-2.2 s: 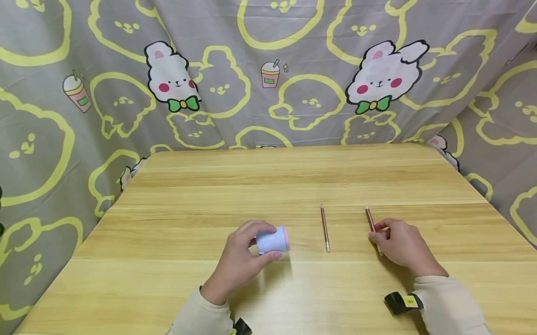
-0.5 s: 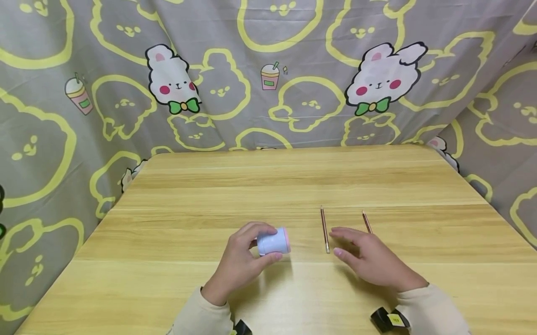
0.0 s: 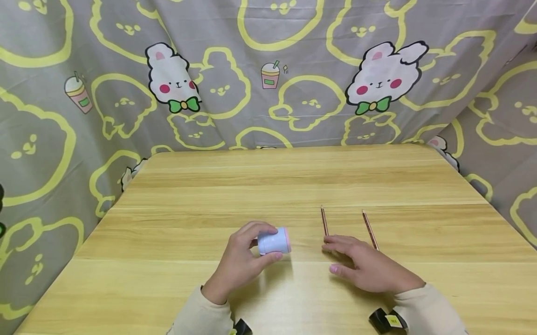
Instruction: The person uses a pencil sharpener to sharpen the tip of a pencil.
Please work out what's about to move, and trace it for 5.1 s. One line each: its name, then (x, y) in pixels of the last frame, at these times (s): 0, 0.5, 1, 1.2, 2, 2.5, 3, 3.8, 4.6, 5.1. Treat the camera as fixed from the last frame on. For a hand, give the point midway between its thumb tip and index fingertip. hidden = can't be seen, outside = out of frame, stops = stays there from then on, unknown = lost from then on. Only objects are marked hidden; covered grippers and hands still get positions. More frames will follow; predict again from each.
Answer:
light blue pencil sharpener with pink lid: (274, 241) (275, 242) (275, 243) (274, 243) (275, 243) (275, 244) (275, 243) (276, 244) (282, 246) (284, 247)
red striped pencil: (326, 229) (333, 237) (335, 237) (336, 237) (335, 243) (340, 237) (344, 222) (327, 238) (318, 246) (319, 246)
left hand: (279, 247) (280, 249) (279, 248) (279, 249) (279, 249) (280, 249) (281, 249) (281, 250) (288, 253) (289, 254)
right hand: (326, 258) (338, 254) (348, 255) (349, 257) (345, 259) (349, 247) (354, 230) (337, 242) (326, 251) (326, 251)

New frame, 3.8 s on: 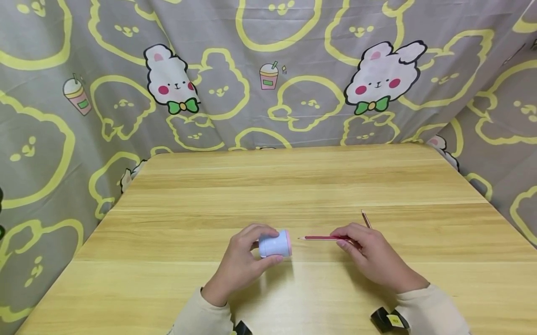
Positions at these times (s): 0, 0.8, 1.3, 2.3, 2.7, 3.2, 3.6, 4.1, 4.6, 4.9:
red striped pencil: (326, 238) (317, 247) stops
right hand: (336, 242) (325, 252) stops

